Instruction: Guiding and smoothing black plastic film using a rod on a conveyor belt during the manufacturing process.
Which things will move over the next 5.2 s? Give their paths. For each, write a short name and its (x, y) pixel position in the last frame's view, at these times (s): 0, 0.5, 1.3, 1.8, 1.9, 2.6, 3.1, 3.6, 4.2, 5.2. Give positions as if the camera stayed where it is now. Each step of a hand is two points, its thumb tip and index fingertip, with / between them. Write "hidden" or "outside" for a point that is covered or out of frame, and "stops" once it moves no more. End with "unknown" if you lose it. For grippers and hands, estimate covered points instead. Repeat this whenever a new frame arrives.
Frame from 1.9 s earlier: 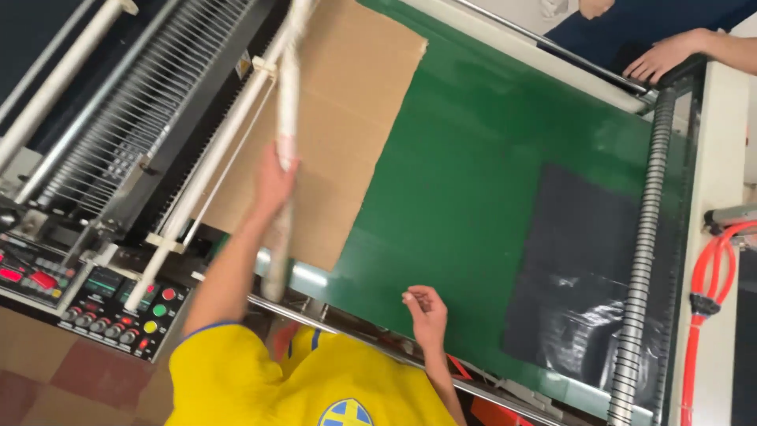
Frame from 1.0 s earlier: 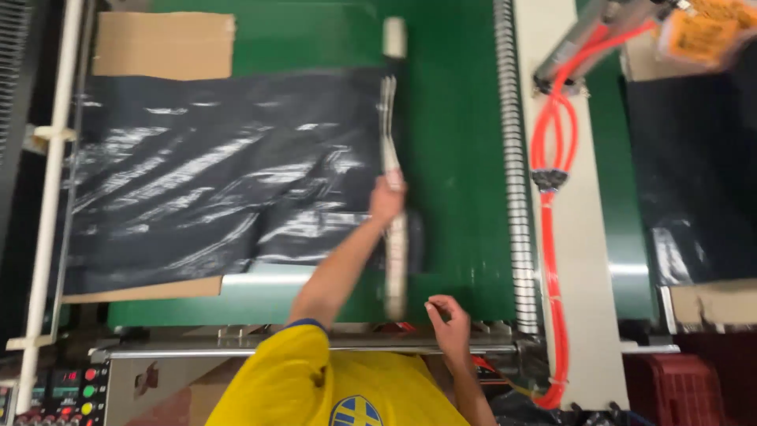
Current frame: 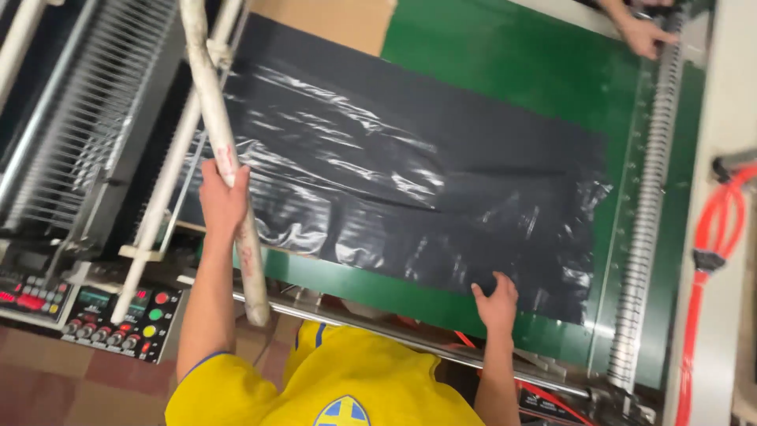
long white wrapped rod: (224, 151) (230, 163) (270, 133) (538, 216) (545, 214) (219, 126) (384, 161) (525, 209) (242, 160) (552, 215)
black plastic film sheet: (402, 172) (392, 172) (459, 190) hidden hidden hidden hidden hidden hidden hidden
black plastic film sheet: hidden hidden (301, 141) (381, 173) (391, 175) (425, 190) (526, 216) hidden hidden hidden
black plastic film sheet: hidden hidden hidden hidden hidden hidden (326, 152) (391, 179) (395, 173) hidden
left hand: (247, 168)/(225, 166) (249, 184)/(230, 177) (289, 147)/(267, 146) (544, 230)/(529, 226) (550, 231)/(534, 226) (243, 148)/(218, 146) (396, 179)/(379, 173) (535, 225)/(521, 223) (271, 184)/(252, 181) (557, 229)/(539, 221)
right hand: (474, 285)/(494, 272) (428, 291)/(458, 272) (452, 316)/(463, 305) (513, 346)/(515, 341) (529, 343)/(527, 339) (485, 297)/(492, 289) (465, 321)/(463, 313) (525, 343)/(527, 339) (479, 310)/(500, 295) (506, 320)/(508, 315)

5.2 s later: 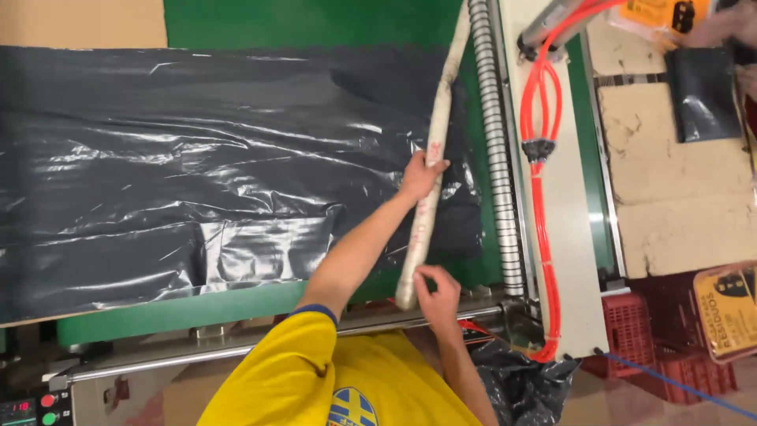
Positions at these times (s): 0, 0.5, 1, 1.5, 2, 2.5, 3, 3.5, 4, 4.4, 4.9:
long white wrapped rod: (435, 148) (145, 195) (0, 202) (402, 146) (343, 157) outside (250, 148) (396, 147) (100, 153) (4, 206) (409, 126)
black plastic film sheet: (231, 178) (255, 170) (274, 167) hidden hidden hidden hidden hidden hidden hidden hidden
black plastic film sheet: hidden hidden hidden (230, 174) (250, 178) (250, 178) (250, 178) hidden hidden hidden hidden
black plastic film sheet: hidden hidden hidden hidden hidden hidden (192, 175) (355, 138) (285, 164) (285, 164) hidden
black plastic film sheet: hidden hidden hidden hidden hidden hidden hidden hidden hidden (79, 184) (230, 166)
left hand: (443, 161)/(428, 159) (175, 213)/(152, 211) (41, 214)/(8, 220) (411, 165)/(393, 167) (355, 180)/(338, 174) (23, 225)/outside (271, 169)/(253, 167) (385, 172)/(415, 161) (149, 181)/(125, 168) (60, 222)/(36, 229) (423, 162)/(405, 160)
right hand: (415, 273)/(414, 269) (402, 248)/(416, 231) (360, 276)/(358, 272) (423, 288)/(422, 284) (412, 283)/(412, 279) (322, 279)/(319, 273) (373, 299)/(372, 293) (417, 295)/(413, 288) (302, 236)/(304, 218) (267, 262)/(263, 250) (378, 267)/(376, 265)

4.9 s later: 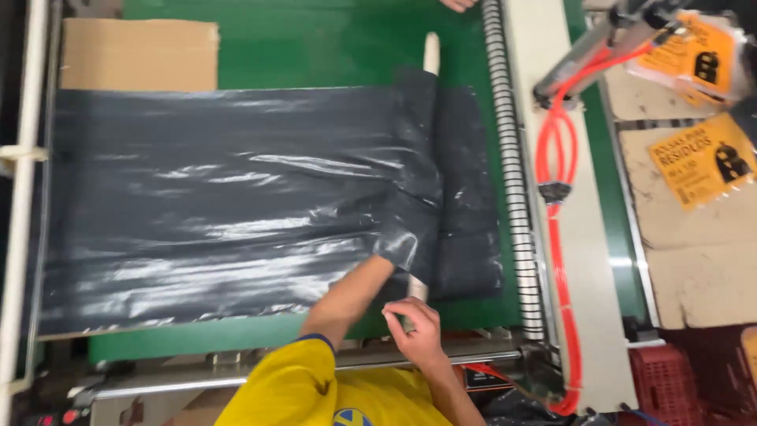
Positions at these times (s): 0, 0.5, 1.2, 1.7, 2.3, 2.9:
long white wrapped rod: (423, 172) (302, 192) (70, 197) (433, 175) (208, 192) (46, 218)
black plastic film sheet: (254, 204) (276, 202) (296, 204) hidden hidden hidden
black plastic film sheet: hidden hidden (127, 203) (257, 203) (281, 203) (279, 209)
left hand: (436, 207)/(419, 204) (314, 214)/(297, 206) (98, 210)/(73, 216) (447, 179)/(432, 179) (228, 204)/(217, 205) (79, 234)/(46, 242)
right hand: (384, 311)/(382, 309) (414, 257)/(436, 233) (330, 297)/(326, 291) (376, 330)/(373, 330) (404, 274)/(421, 258) (333, 303)/(334, 300)

